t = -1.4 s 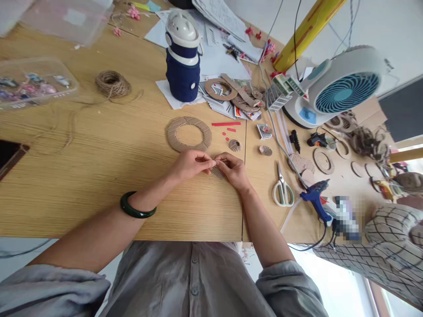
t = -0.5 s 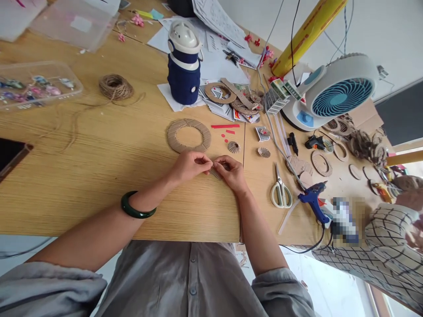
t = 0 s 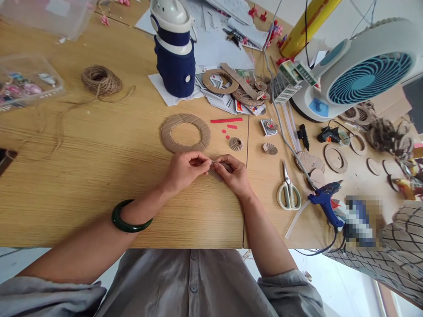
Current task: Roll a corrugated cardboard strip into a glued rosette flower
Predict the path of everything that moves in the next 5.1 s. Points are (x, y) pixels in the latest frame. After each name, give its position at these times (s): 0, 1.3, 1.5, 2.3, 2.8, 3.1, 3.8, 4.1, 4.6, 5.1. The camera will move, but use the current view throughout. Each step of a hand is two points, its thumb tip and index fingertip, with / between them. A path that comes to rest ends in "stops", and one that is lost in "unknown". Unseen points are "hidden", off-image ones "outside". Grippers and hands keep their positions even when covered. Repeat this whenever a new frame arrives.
left hand: (212, 162)/(211, 165) (214, 164)/(213, 167) (214, 164)/(214, 167) (214, 164)/(214, 167) (213, 164)/(214, 168) (214, 165)/(216, 168) (212, 166)/(214, 169) (215, 162)/(217, 168) stops
right hand: (213, 164)/(214, 164) (214, 163)/(216, 166) (214, 162)/(217, 165) (214, 163)/(216, 165) (213, 164)/(217, 164) (214, 163)/(218, 164) (213, 163)/(215, 166) (219, 161)/(220, 165) (223, 158)/(221, 162) (218, 163)/(219, 167)

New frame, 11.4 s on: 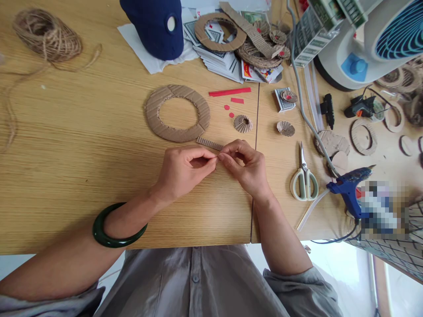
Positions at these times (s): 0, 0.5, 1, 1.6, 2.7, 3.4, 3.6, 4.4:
corrugated cardboard strip: (218, 157) (221, 158) (217, 155) (218, 157) (219, 157) (219, 157) (220, 158) (222, 179)
right hand: (217, 154)/(222, 158) (218, 154)/(225, 161) (214, 156)/(220, 156) (213, 157)/(219, 157) (217, 154)/(221, 159) (219, 156)/(221, 159) (218, 154)/(221, 158) (219, 159)/(214, 163)

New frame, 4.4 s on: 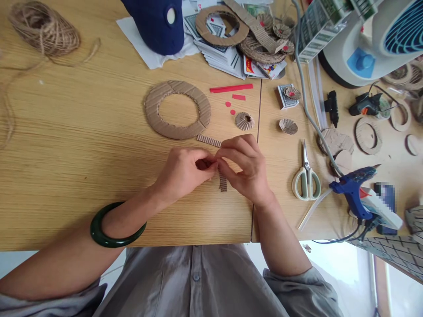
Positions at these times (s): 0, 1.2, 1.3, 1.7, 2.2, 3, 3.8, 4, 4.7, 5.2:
corrugated cardboard strip: (223, 178) (219, 155) (219, 156) (217, 155) (218, 155) (219, 156) (222, 154) (222, 156) stops
left hand: (216, 164)/(217, 167) (221, 159)/(219, 162) (219, 160)/(217, 164) (217, 153)/(213, 157) (218, 154)/(218, 157) (217, 157)/(221, 159) (220, 155)/(223, 157) (220, 156)/(224, 156) (215, 152)/(214, 154) (218, 154)/(216, 154)
right hand: (219, 157)/(215, 161) (219, 153)/(222, 159) (217, 154)/(220, 158) (215, 153)/(221, 154) (214, 152)/(219, 154) (217, 153)/(220, 156) (221, 149)/(225, 156) (219, 151)/(224, 155) (214, 154)/(221, 153) (213, 152)/(220, 154)

